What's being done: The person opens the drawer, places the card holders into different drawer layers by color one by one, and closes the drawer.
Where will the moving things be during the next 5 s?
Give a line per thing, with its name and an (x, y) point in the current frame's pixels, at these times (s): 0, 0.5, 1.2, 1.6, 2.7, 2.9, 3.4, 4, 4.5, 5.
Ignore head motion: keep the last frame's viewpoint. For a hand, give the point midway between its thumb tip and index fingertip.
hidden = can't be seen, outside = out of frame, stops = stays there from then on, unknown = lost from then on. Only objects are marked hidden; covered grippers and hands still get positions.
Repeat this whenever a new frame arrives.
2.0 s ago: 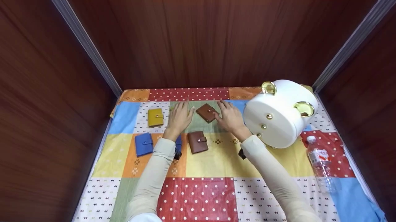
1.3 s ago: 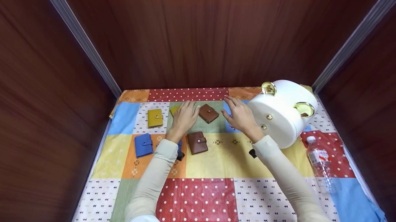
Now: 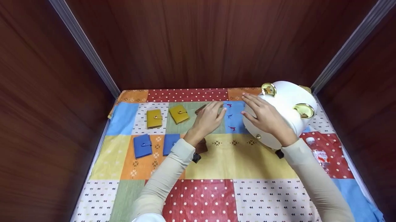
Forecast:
white drawer with gold knob: (255, 106) (255, 106) (255, 106) (255, 106) (255, 106) (255, 106) (255, 106) (266, 115) stops
left hand: (229, 104) (239, 105) (252, 110) (256, 112) (262, 115) (263, 116) (269, 117) (274, 116) stops
right hand: (244, 103) (254, 103) (268, 107) (272, 108) stops

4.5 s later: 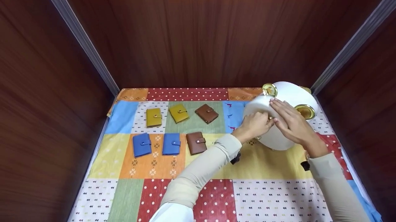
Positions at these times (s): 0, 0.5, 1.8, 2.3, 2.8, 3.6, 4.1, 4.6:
white drawer with gold knob: (269, 114) (270, 114) (268, 117) (267, 119) (266, 121) (265, 123) stops
left hand: (274, 117) (274, 119) (267, 125) (264, 126) (261, 129) (258, 131) (256, 133) (254, 134)

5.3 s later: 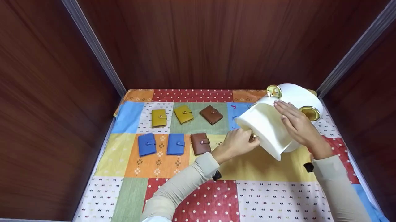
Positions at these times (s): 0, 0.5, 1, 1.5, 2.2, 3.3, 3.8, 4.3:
left hand: (255, 137) (255, 138) (254, 136) (251, 131) (240, 122) (219, 113) (212, 113) (206, 113)

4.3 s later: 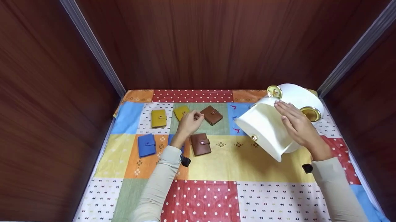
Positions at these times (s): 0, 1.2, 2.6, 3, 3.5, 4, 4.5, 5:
left hand: (206, 114) (199, 125) (199, 134) (199, 138) (200, 137) (200, 133) (203, 134) (203, 138)

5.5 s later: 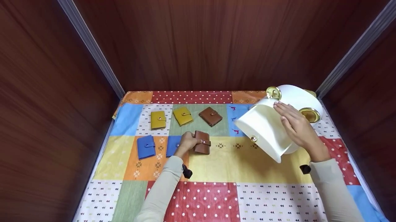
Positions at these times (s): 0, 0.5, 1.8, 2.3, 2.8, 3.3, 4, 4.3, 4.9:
brown leather card holder: (202, 142) (202, 138) (207, 125) (211, 120) (215, 117) (221, 113) (231, 109) (236, 109) (244, 111)
left hand: (203, 139) (204, 134) (207, 120) (211, 114) (215, 110) (221, 107) (231, 102) (236, 102) (245, 104)

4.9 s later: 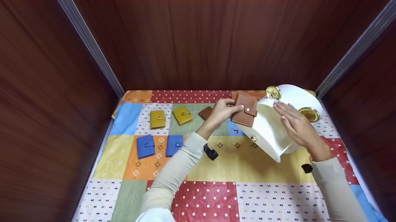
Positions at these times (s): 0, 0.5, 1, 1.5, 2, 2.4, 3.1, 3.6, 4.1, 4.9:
brown leather card holder: (244, 110) (251, 110) (256, 109) (258, 109) (260, 113) (260, 113) (259, 113) (261, 119) (266, 123) (273, 131)
left hand: (245, 103) (251, 103) (256, 102) (259, 103) (262, 106) (263, 106) (261, 106) (262, 112) (266, 114) (269, 117)

